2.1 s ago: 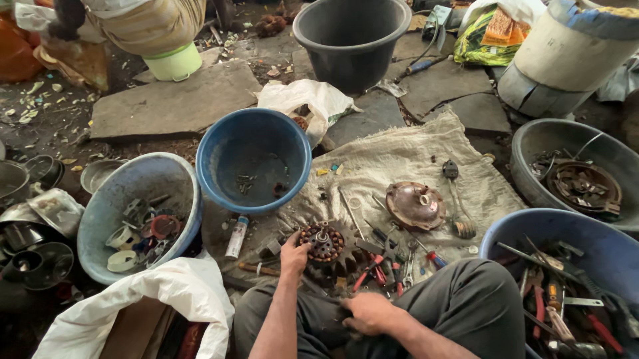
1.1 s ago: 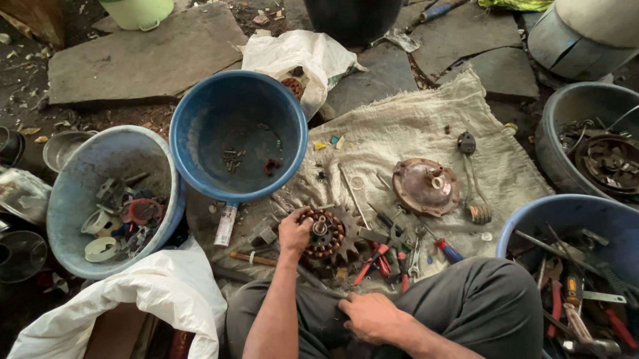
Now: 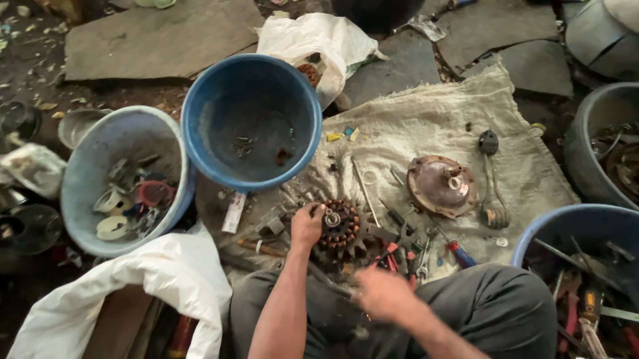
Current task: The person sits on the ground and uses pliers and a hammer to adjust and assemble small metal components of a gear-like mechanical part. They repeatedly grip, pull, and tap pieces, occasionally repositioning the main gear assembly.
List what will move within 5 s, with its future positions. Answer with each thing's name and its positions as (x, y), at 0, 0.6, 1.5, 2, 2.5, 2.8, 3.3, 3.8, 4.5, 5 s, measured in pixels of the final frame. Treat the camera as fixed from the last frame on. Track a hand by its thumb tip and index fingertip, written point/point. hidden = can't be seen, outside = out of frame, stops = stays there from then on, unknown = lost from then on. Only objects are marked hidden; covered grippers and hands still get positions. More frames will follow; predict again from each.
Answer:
flat steel chisel: (383, 234) (415, 214) (326, 270) (327, 263) (339, 236) (333, 232) (336, 231) stops
left hand: (322, 207)/(319, 205) (301, 225)/(302, 223) (323, 261)/(324, 255) (338, 271)/(334, 258) (350, 240)/(344, 223) (343, 237)/(338, 219) (344, 238)/(341, 218) stops
right hand: (359, 300)/(364, 287) (404, 215)/(410, 215) (340, 292)/(346, 269) (345, 288)/(341, 274) (342, 313)/(340, 293) (343, 312)/(339, 296) (342, 313)/(338, 299) (364, 280)/(365, 272) (360, 282)/(358, 273) (307, 267)/(307, 253)

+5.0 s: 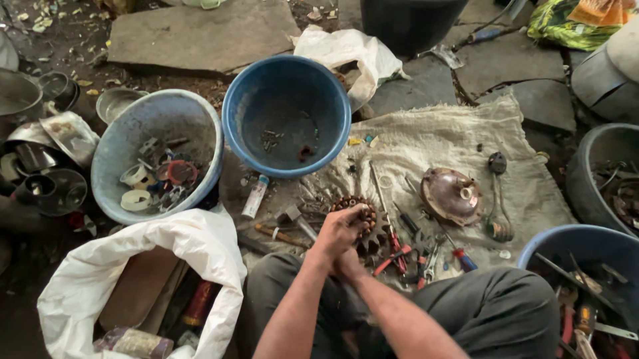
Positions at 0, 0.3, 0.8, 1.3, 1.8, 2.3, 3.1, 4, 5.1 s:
metal-handled hammer: (312, 235) (339, 268) (432, 301) (402, 230) (396, 230) (398, 226) (433, 226) (429, 229) (421, 246)
right hand: (323, 253)/(324, 241) (361, 300)/(364, 297) (416, 324)/(415, 326) (405, 259)/(408, 258) (404, 256)/(409, 259) (403, 252)/(404, 259) (420, 255)/(418, 249) (424, 262)/(423, 254) (407, 262)/(414, 252)

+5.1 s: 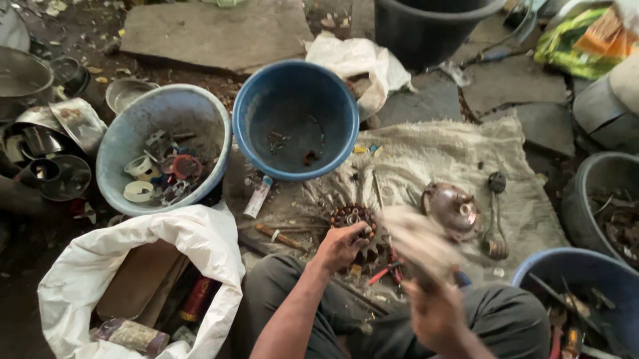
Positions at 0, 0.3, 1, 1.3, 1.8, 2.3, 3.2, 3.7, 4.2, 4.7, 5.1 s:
metal-handled hammer: (422, 263) (439, 254) (391, 248) (417, 243) (418, 277) (415, 277) (454, 278) (418, 267) (416, 274) (415, 272) (427, 279)
flat steel chisel: (363, 233) (360, 234) (357, 236) (340, 227) (343, 225) (352, 233) (365, 239) (323, 219) (350, 227) (369, 236) (366, 235)
left hand: (367, 241)/(367, 229) (363, 240)/(366, 226) (361, 248)/(366, 235) (351, 233)/(349, 219) (348, 233)/(347, 221) (360, 240)/(359, 225) (365, 246)/(369, 232) (331, 219)/(327, 208) (355, 237)/(355, 224) (366, 244)/(372, 230) (366, 242)/(371, 229)
right hand: (407, 278)/(414, 268) (430, 288)/(425, 282) (400, 270)/(404, 269) (418, 274)/(413, 284) (421, 285)/(409, 300) (418, 287)/(406, 301) (439, 303)/(432, 297) (416, 289)/(409, 302) (417, 289)/(409, 304) (413, 295)/(406, 308) (405, 293)/(409, 287)

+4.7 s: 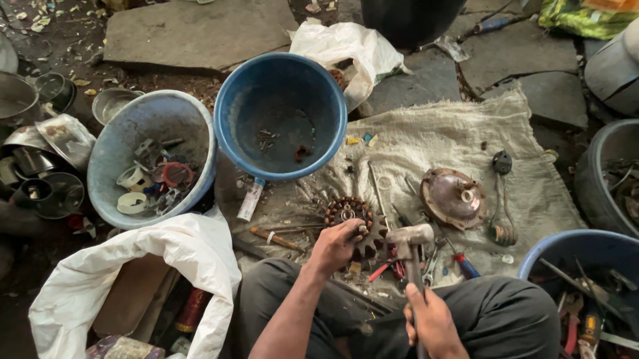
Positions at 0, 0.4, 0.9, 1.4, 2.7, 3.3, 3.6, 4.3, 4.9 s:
copper-wound motor stator: (348, 217) (348, 217) (348, 217) (348, 217) (344, 214) (345, 215) (345, 216) (353, 218) (335, 230)
metal-handled hammer: (412, 263) (423, 272) (400, 247) (412, 269) (413, 266) (411, 265) (410, 265) (405, 267) (392, 274)
flat steel chisel: (358, 231) (355, 230) (354, 227) (317, 215) (321, 214) (320, 212) (310, 212) (305, 229) hidden
left hand: (358, 238)/(362, 223) (357, 237)/(361, 223) (355, 235)/(358, 221) (327, 218)/(322, 207) (342, 228)/(320, 221) (337, 217)/(322, 218) (317, 208)/(308, 211) (352, 221)/(341, 199) (310, 222)/(331, 214)
right hand: (411, 288)/(406, 301) (399, 288)/(405, 280) (405, 272)/(400, 277) (412, 280)/(406, 295) (407, 272)/(401, 278) (404, 271)/(402, 278) (396, 275)/(398, 281) (395, 283)/(394, 269) (385, 288)/(381, 279)

